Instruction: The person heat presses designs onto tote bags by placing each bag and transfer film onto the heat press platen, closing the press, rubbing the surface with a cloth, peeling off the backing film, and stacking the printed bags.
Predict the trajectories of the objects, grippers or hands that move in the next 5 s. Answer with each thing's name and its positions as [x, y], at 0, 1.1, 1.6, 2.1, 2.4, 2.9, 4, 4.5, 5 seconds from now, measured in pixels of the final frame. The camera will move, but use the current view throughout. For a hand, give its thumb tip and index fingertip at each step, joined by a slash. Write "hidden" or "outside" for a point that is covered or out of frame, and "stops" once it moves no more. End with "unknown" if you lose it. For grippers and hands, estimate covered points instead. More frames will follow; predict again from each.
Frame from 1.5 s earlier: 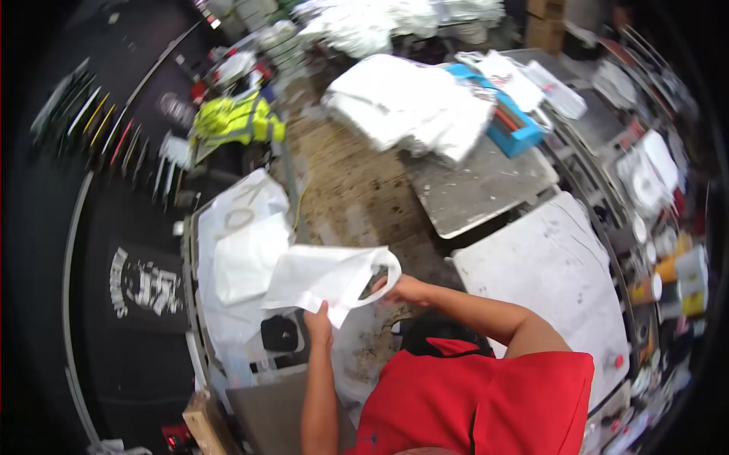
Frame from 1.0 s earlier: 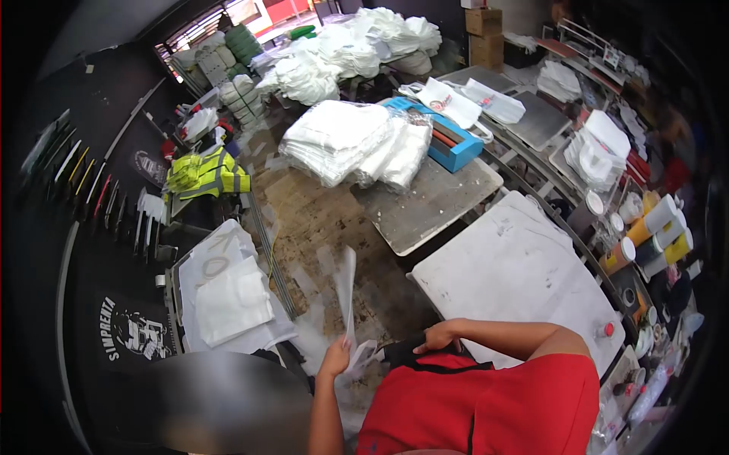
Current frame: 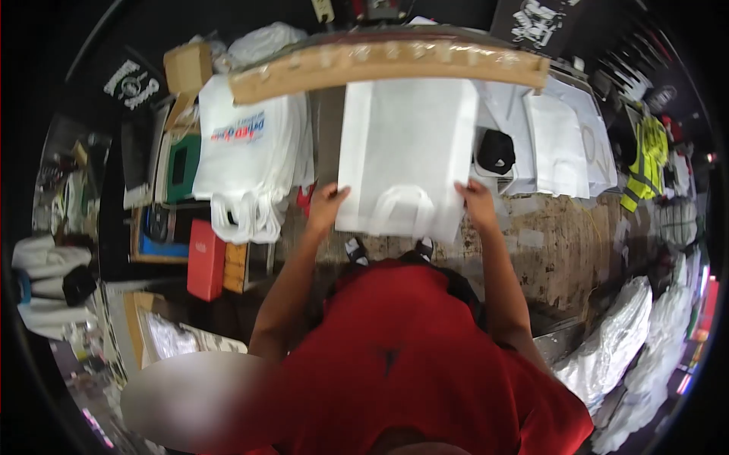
white tote bag: [406, 157] [388, 152] [389, 151] [390, 151] [390, 151] [391, 149] [399, 146] [421, 168] [414, 201]
transfer film sheet: hidden hidden [472, 116] [472, 116] [472, 116] [472, 116] [472, 116] [470, 115] [446, 123]
left hand: [349, 186]/[348, 183] [344, 218]/[341, 221] [335, 213]/[335, 216] [326, 197]/[319, 195] [324, 198]/[318, 197] [337, 204]/[331, 205] [405, 188]/[401, 168] [416, 186]/[411, 130] [406, 191]/[409, 142]
right hand: [457, 184]/[455, 183] [442, 164]/[450, 155] [443, 165]/[452, 160] [446, 173]/[456, 169] [444, 175]/[455, 170] [444, 172]/[455, 172] [447, 171]/[458, 174] [475, 119]/[475, 118] [470, 106]/[470, 106]

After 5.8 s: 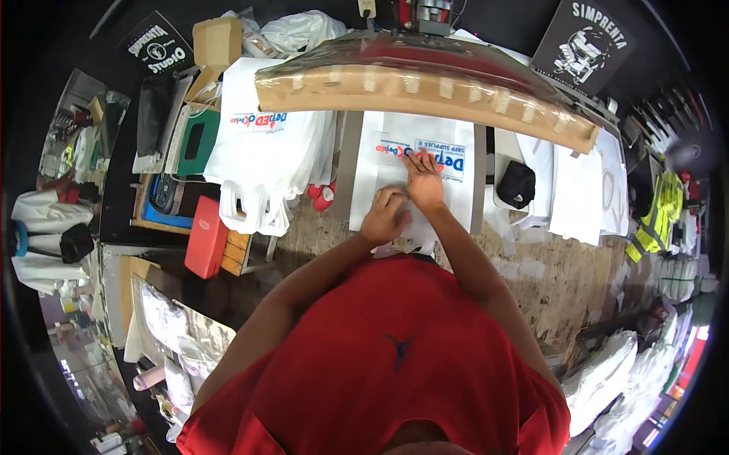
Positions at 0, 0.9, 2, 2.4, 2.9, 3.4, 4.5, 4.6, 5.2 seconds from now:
red heat press upper platen with handle: [424, 74] [424, 74] [424, 74] [424, 74] [427, 98] [431, 135] [426, 126] [427, 126] [428, 141]
left hand: [406, 213]/[407, 196] [414, 198]/[402, 166] unknown
right hand: [412, 169]/[406, 152] [430, 195]/[448, 170] [432, 195]/[454, 173] [432, 196]/[454, 173] unknown

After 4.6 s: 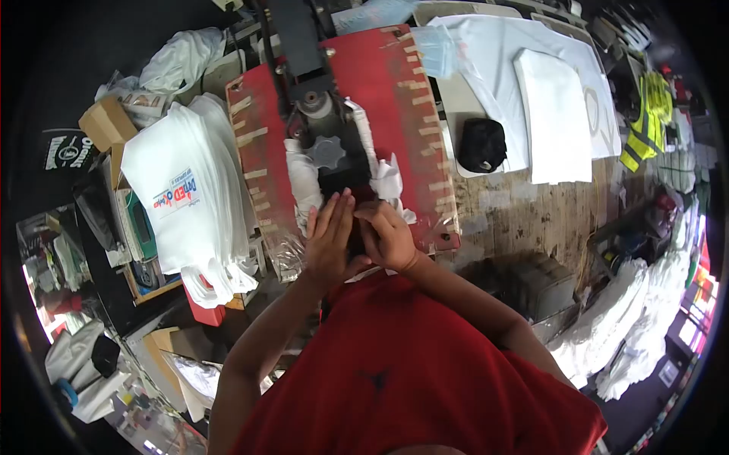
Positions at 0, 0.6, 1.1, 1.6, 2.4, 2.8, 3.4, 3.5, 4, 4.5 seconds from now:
black cloth: [482, 144] [485, 144] [500, 190] [438, 309] [343, 312] [378, 315] [390, 316] [392, 318] [398, 315] [385, 300]
left hand: [377, 258]/[349, 197] [373, 240]/[359, 207] [396, 269]/[397, 261] [435, 351]/[466, 317] [353, 328]/[333, 303] [384, 328]/[375, 307] [397, 327]/[392, 307] [400, 329]/[395, 310] [406, 330]/[402, 307] [401, 305]/[385, 266]
right hand: [366, 224]/[357, 210] [445, 164]/[461, 140] [535, 217]/[528, 194] [463, 287]/[438, 279] [441, 313]/[447, 310] [442, 312]/[443, 316] [442, 312]/[443, 315] [447, 316]/[447, 313] [454, 321]/[447, 322] [380, 351]/[367, 339]

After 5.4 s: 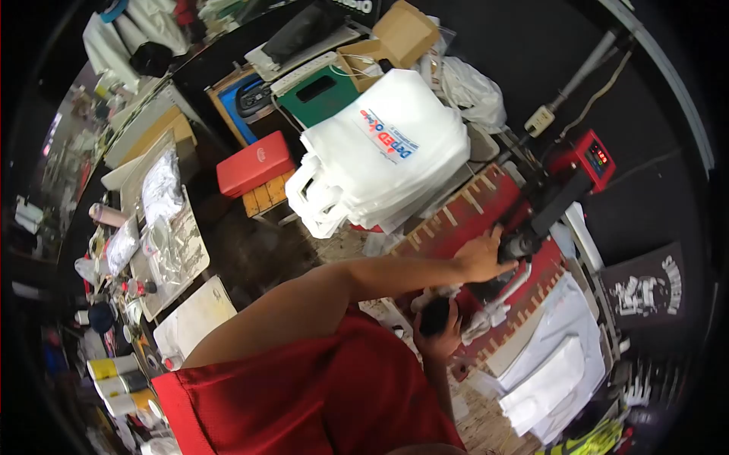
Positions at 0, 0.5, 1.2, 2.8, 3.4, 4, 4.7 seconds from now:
white tote bag: [452, 447] [452, 447] [452, 447] [452, 447] [383, 404] [387, 405] [406, 273]
black cloth: [435, 316] [433, 314] hidden hidden [377, 423] [438, 366] [437, 302]
red heat press upper platen with handle: [484, 267] [484, 267] [484, 267] [481, 288] [512, 268] stops
left hand: [516, 262]/[498, 225] [513, 260]/[498, 223] [496, 282]/[493, 246] [352, 385]/[349, 370] [401, 343]/[417, 337] [393, 347]/[399, 346] [393, 327]/[390, 321]
right hand: [420, 313]/[452, 295] [419, 310]/[451, 293] [397, 319]/[440, 297] [547, 397]/[591, 364] [369, 427]/[384, 411] [431, 366]/[452, 356] [427, 263]/[437, 256]

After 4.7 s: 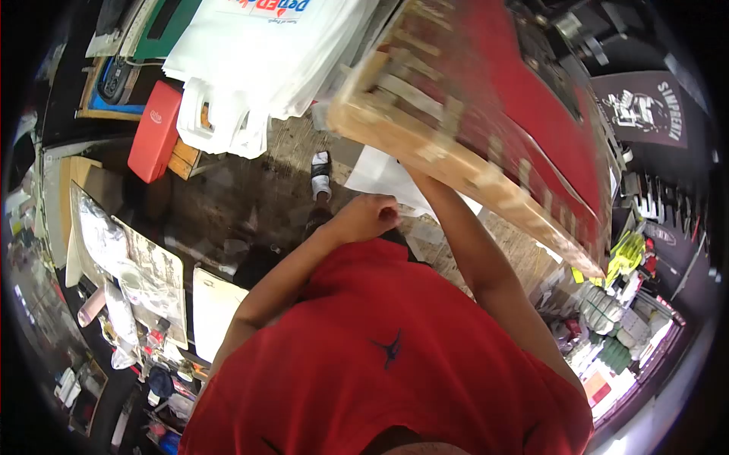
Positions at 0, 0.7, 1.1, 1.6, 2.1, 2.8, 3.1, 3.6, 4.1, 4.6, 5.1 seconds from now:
white tote bag: [393, 180] [423, 163] [423, 134] [436, 154] [448, 163] [463, 171] [453, 177] [457, 171] [456, 164] [448, 160] [459, 153]
black cloth: [437, 174] [391, 90] [409, 96] [480, 160] [401, 106] [499, 176] [449, 133] [498, 157] [401, 96] [491, 160] [410, 76]
left hand: [397, 218]/[390, 212] [374, 231]/[365, 224] [355, 229]/[347, 222] [367, 216]/[359, 208] [385, 224]/[377, 216] [398, 210]/[406, 189] [395, 195]/[397, 162] [402, 184]/[397, 138] [390, 187]/[377, 139] [392, 182]/[375, 135] [395, 173]/[381, 135]
right hand: [399, 121]/[408, 107] [383, 87]/[392, 82] [400, 94]/[409, 81] [477, 148]/[486, 138] [395, 111]/[402, 94] [480, 168]/[488, 163] [421, 128]/[429, 117] [485, 147]/[495, 141] [380, 100]/[389, 88] [481, 150]/[491, 142] [391, 73]/[403, 53]

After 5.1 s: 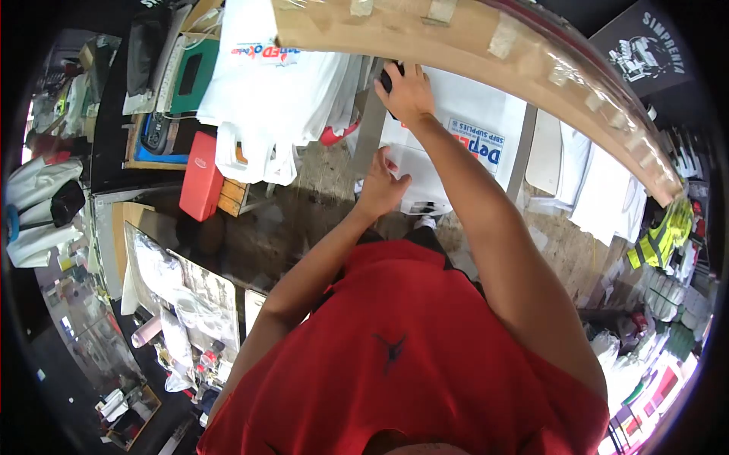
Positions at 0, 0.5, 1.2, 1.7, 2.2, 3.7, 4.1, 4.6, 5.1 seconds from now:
white tote bag: [453, 139] [453, 129] [454, 133] [455, 134] [463, 143] [307, 160] [226, 68] [256, 74] [250, 72]
transfer film sheet: [465, 141] [465, 141] [465, 141] [536, 178] [541, 194] [479, 236] stops
black cloth: [391, 82] [410, 138] [502, 135] [558, 224] [572, 224] [536, 188] stops
left hand: [407, 173]/[387, 142] [395, 164]/[396, 142] [403, 175]/[395, 144] [401, 174]/[396, 142] [501, 202]/[510, 172] [254, 114]/[259, 99] [176, 91]/[188, 101] [222, 153]/[223, 148] [218, 164]/[219, 161]
right hand: [382, 85]/[387, 66] [405, 153]/[405, 115] [485, 131]/[501, 111] [555, 204]/[560, 200] [565, 205]/[569, 200] [393, 214]/[385, 194] [292, 94]/[294, 97] [321, 73]/[325, 77] [301, 76]/[316, 66]

